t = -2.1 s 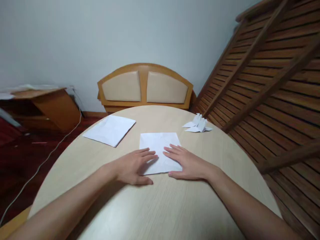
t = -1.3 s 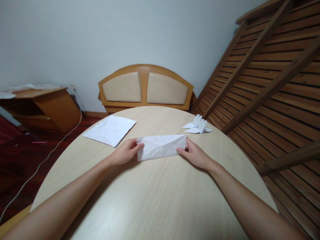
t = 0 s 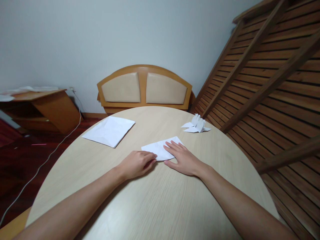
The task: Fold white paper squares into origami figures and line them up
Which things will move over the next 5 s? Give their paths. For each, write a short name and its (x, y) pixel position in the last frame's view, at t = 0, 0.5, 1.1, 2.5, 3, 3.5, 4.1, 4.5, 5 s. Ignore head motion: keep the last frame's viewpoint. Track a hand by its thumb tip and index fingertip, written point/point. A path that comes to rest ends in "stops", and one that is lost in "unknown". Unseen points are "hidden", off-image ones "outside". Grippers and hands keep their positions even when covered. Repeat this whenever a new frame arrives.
white paper square: (162, 149) (158, 143) (162, 146) (163, 175) (159, 166) (165, 160) (160, 159) (159, 159) (162, 159)
left hand: (155, 163)/(158, 162) (153, 152)/(147, 134) (157, 150)/(152, 152) (160, 157)/(159, 157) (154, 148)/(154, 150) (159, 165)/(162, 149) (154, 162)/(156, 150) (153, 161)/(156, 149) (155, 163)/(161, 154)
right hand: (165, 163)/(162, 147) (172, 145)/(167, 145) (170, 144)/(167, 146) (161, 158)/(160, 159) (166, 153)/(164, 152) (170, 149)/(168, 148) (161, 173)/(157, 152) (167, 169)/(160, 152) (169, 177)/(162, 152)

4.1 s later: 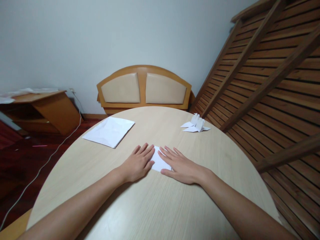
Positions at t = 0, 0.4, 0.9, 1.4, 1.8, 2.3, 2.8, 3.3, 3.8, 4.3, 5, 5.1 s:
white paper square: (160, 159) (159, 159) (162, 159) (161, 158) (164, 153) (162, 147) (165, 152) (164, 153) (168, 150) (164, 153) (162, 150) (161, 151)
left hand: (154, 162)/(156, 150) (153, 161)/(156, 149) (155, 163)/(161, 154) (156, 164)/(161, 163) (150, 155)/(157, 152) (149, 158)/(157, 156) (155, 161)/(159, 153) (152, 155)/(156, 148) (158, 167)/(161, 152) (158, 166)/(160, 152) (156, 162)/(160, 152) (156, 160)/(160, 154)
right hand: (161, 172)/(157, 152) (167, 169)/(160, 152) (169, 177)/(162, 152) (166, 164)/(162, 152) (170, 154)/(169, 136) (179, 146)/(170, 144) (168, 168)/(162, 159) (167, 163)/(159, 151) (166, 164)/(158, 152) (161, 165)/(157, 150) (163, 161)/(160, 159) (163, 160)/(160, 160)

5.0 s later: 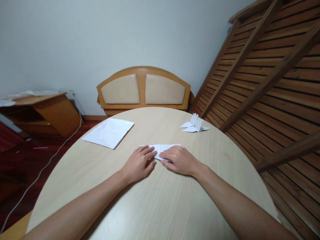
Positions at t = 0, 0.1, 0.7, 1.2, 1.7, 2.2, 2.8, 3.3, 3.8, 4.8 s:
white paper square: (160, 151) (159, 151) (163, 150) (162, 158) (164, 159) (159, 159) (157, 159) stops
left hand: (155, 162)/(158, 153) (154, 160)/(158, 155) (150, 151)/(153, 151) (152, 153)/(152, 151) (155, 164)/(160, 154) (154, 161)/(156, 149) (153, 160)/(157, 150) (157, 165)/(157, 150) stops
right hand: (162, 162)/(158, 159) (161, 160)/(159, 160) (170, 145)/(172, 137) (168, 149)/(170, 135) (168, 151)/(169, 136) (167, 156)/(161, 151) (156, 178)/(154, 153) (157, 178)/(158, 154) (154, 177)/(156, 152) (162, 163)/(158, 158)

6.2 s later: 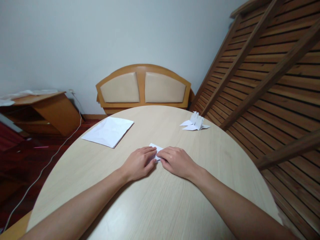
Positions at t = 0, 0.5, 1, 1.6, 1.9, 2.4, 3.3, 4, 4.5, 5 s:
white paper square: (157, 152) (156, 154) (156, 151) (158, 152) (160, 155) (162, 153) (161, 160) (162, 156) (161, 156) (160, 152)
left hand: (156, 160)/(159, 154) (157, 164)/(159, 150) (153, 153)/(152, 141) (151, 151)/(152, 137) (153, 155)/(155, 141) (152, 160)/(162, 144) (157, 165)/(162, 156) (156, 168)/(161, 155) (156, 165)/(160, 153) (154, 160)/(158, 152)
right hand: (161, 160)/(157, 158) (161, 156)/(159, 157) (167, 148)/(164, 148) (166, 147)/(164, 143) (168, 150)/(162, 145) (170, 148)/(163, 140) (161, 160)/(156, 150) (160, 162)/(164, 144) (160, 163)/(161, 144) (160, 166)/(156, 153)

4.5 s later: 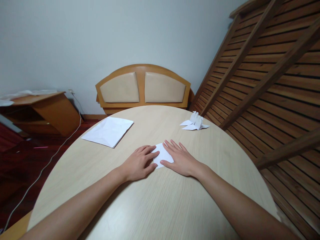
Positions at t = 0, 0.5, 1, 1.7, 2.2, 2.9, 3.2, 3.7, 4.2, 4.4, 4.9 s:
white paper square: (162, 155) (160, 152) (159, 151) (161, 152) (158, 147) (158, 156) (160, 157) (161, 160) stops
left hand: (156, 165)/(161, 153) (155, 160)/(159, 151) (154, 161)/(158, 158) (155, 158)/(161, 151) (153, 155)/(157, 151) (155, 159)/(157, 150) (156, 163)/(161, 153) (156, 175)/(163, 155) (155, 175)/(163, 152) (155, 174)/(165, 153) (156, 168)/(165, 159)
right hand: (161, 162)/(162, 144) (160, 165)/(156, 153) (161, 161)/(159, 159) (165, 151)/(160, 150) (156, 172)/(156, 150) (164, 168)/(157, 167) (173, 159)/(163, 154) (171, 159)/(166, 160) (164, 155)/(165, 155) (165, 153)/(165, 152) (162, 166)/(160, 143)

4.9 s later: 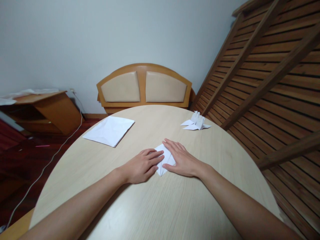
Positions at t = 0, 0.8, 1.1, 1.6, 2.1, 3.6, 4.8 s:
left hand: (158, 168)/(167, 159) (158, 168)/(166, 159) (159, 169)/(167, 160) (158, 169)/(165, 154) (158, 160)/(157, 143) (156, 158)/(160, 151) (151, 154)/(152, 147)
right hand: (163, 166)/(162, 143) (168, 148)/(168, 137) (165, 149)/(166, 139) (165, 150)/(163, 149) (165, 152)/(163, 151) (174, 151)/(174, 151) (166, 151)/(169, 156)

